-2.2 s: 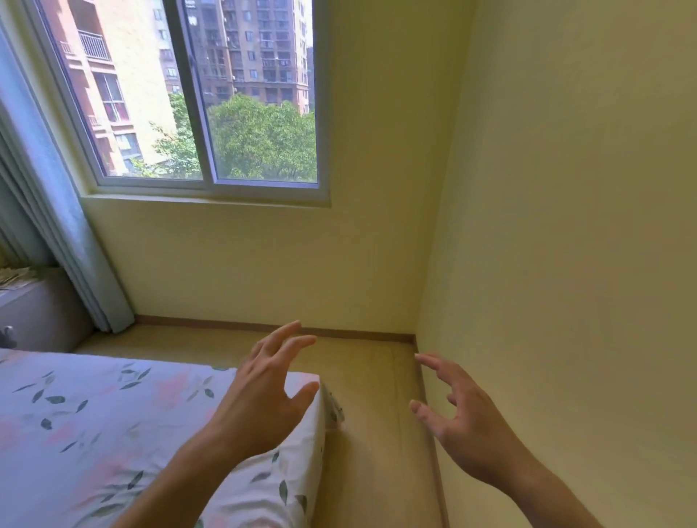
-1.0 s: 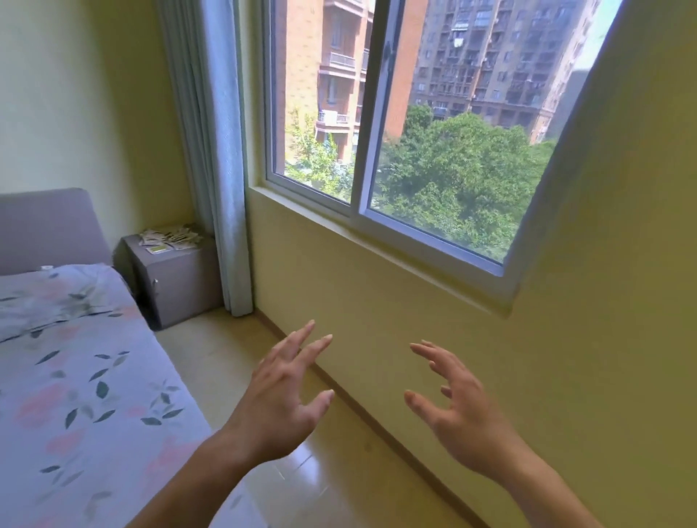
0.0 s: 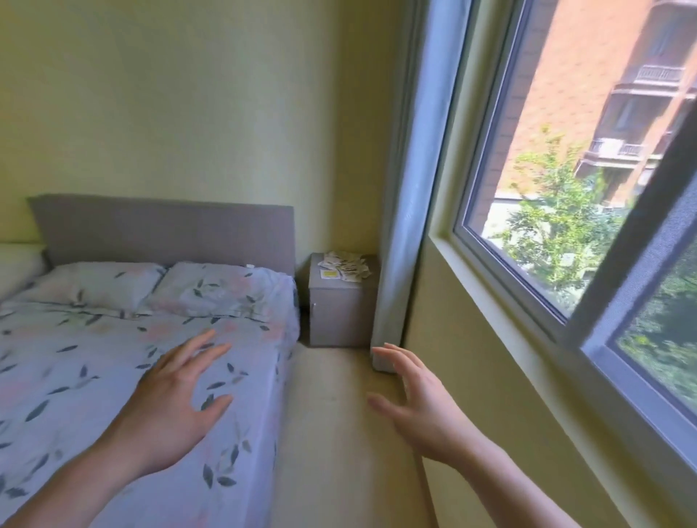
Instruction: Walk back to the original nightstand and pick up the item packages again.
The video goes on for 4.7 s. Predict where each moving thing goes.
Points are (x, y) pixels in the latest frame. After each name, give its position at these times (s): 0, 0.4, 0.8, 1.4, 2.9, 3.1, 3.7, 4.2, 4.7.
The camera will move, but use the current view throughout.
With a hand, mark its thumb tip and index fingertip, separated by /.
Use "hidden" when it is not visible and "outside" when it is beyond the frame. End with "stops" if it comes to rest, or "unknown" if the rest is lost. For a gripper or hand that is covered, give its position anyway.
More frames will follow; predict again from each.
bunch of white and clear packets: hidden hidden hidden hidden (338, 250) (338, 248) (328, 269) stops
left hand: (231, 392)/(229, 341) (318, 272)/(318, 247) (338, 235)/(337, 220) (318, 218)/(317, 210) (339, 252)/(334, 251) (334, 250)/(333, 249) (323, 268)/(325, 267) stops
right hand: (371, 395)/(375, 349) (380, 280)/(383, 258) (378, 244)/(380, 232) (354, 221)/(354, 215) (345, 257)/(350, 255) (348, 255)/(349, 255) (354, 255)/(355, 257) (351, 249)/(353, 253) (354, 250)/(355, 250)

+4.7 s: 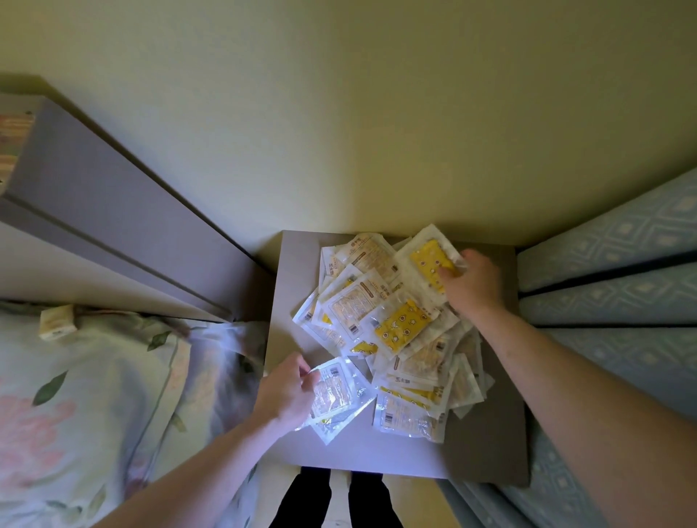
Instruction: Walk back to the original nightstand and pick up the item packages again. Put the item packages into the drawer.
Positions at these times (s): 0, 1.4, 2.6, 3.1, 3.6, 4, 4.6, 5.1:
bunch of white and clear packets: (330, 391) (353, 310) (283, 346) (218, 506) hidden hidden hidden hidden
bunch of yellow and white packets: (432, 263) (409, 324) (428, 327) (483, 519) hidden hidden hidden hidden
left hand: (314, 367)/(306, 379) (353, 322)/(338, 298) (292, 352)/(284, 343) outside/(222, 499) unknown
right hand: (440, 266)/(446, 267) (416, 324)/(425, 314) (429, 329)/(423, 336) outside unknown

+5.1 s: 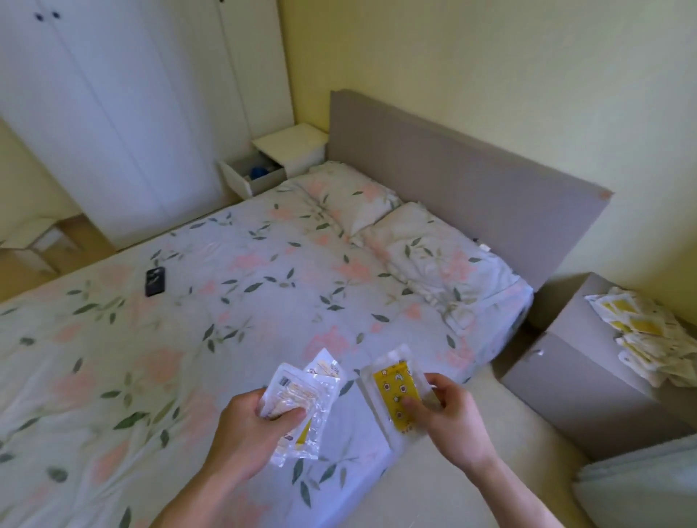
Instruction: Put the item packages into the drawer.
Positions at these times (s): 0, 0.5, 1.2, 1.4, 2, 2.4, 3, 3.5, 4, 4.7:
bunch of white and clear packets: (302, 406) outside outside outside outside outside outside outside outside outside
bunch of yellow and white packets: (397, 395) (220, 496) outside outside outside outside outside outside outside outside
left hand: (302, 417)/(296, 417) outside outside outside outside outside outside outside outside outside
right hand: (403, 402)/(407, 392) (216, 509)/(222, 490) outside outside outside outside outside outside outside outside

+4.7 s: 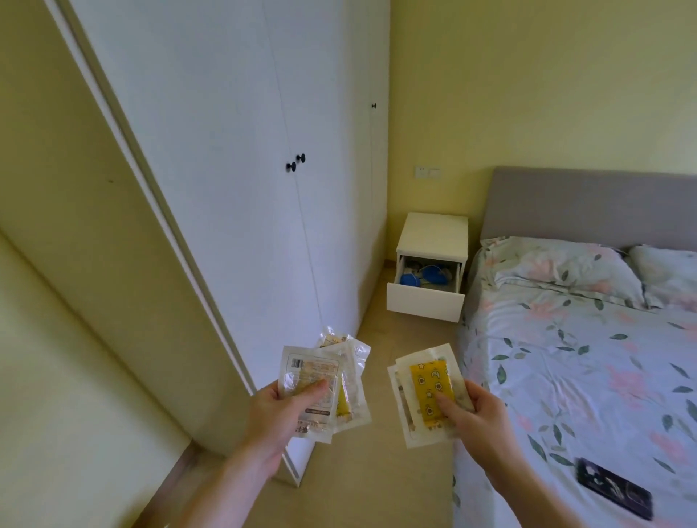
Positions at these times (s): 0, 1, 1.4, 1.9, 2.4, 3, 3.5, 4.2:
bunch of white and clear packets: (318, 389) (397, 240) (397, 223) (407, 221) (404, 246) (401, 260) (405, 260) (414, 260)
bunch of yellow and white packets: (431, 394) (484, 240) (463, 227) (460, 228) (439, 256) (436, 282) (427, 281) (427, 281)
left hand: (330, 389)/(324, 384) (403, 236)/(398, 238) (402, 219)/(398, 223) (413, 217)/(407, 223) (407, 244)/(405, 247) (404, 259)/(402, 260) (407, 259)/(407, 260) (416, 259)/(416, 260)
right hand: (436, 392)/(436, 385) (488, 246)/(486, 247) (467, 234)/(467, 234) (461, 235)/(462, 236) (442, 262)/(441, 262) (442, 287)/(440, 290) (435, 289)/(435, 292) (428, 260)/(426, 262)

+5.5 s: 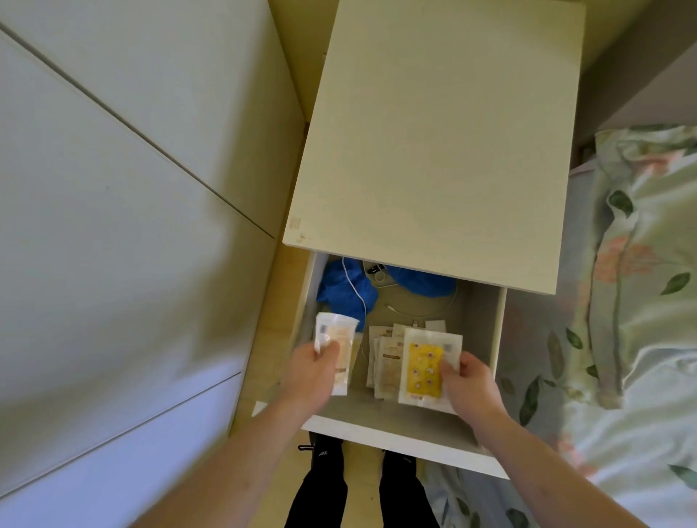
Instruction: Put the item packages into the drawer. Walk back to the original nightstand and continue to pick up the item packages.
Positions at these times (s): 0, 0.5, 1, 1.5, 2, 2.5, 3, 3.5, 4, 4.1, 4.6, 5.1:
yellow packet with white border: (427, 370) (399, 373) (405, 372) (403, 375) (403, 375) hidden hidden hidden hidden hidden hidden hidden
left hand: (336, 342)/(340, 342) (337, 363)/(336, 346) (355, 385)/(352, 337) (348, 378)/(351, 341) outside unknown
right hand: (445, 359)/(437, 356) (414, 363)/(410, 357) (418, 385)/(419, 353) (437, 402)/(455, 353) outside unknown

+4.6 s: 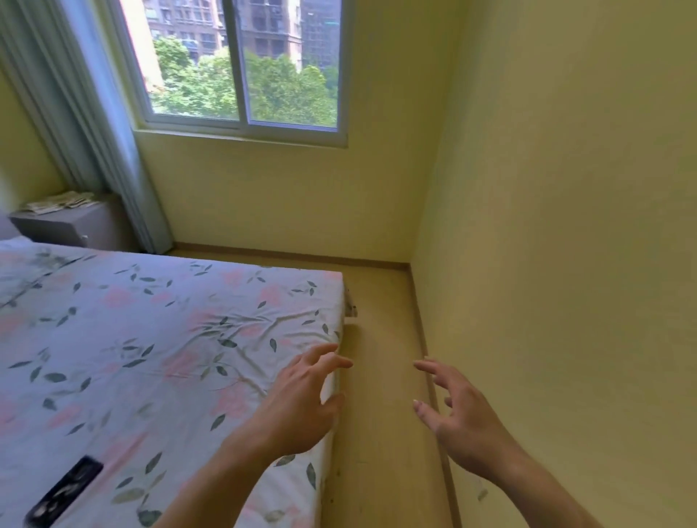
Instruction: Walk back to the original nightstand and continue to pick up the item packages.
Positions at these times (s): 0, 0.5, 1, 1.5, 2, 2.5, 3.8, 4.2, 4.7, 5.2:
left hand: (347, 388)/(356, 357) (331, 270)/(331, 253) (364, 200)/(363, 190) (325, 183)/(317, 172) (334, 150)/(330, 143) (313, 146)/(307, 142) (166, 127)/(160, 123) (118, 137)/(111, 133) (66, 142)/(60, 140) (35, 162)/(30, 163)
right hand: (414, 402)/(413, 361) (393, 270)/(390, 245) (403, 201)/(400, 186) (358, 168)/(350, 156) (356, 148)/(351, 138) (328, 139)/(321, 133) (181, 126)/(171, 121) (131, 131)/(120, 127) (92, 140)/(83, 138) (60, 168)/(56, 170)

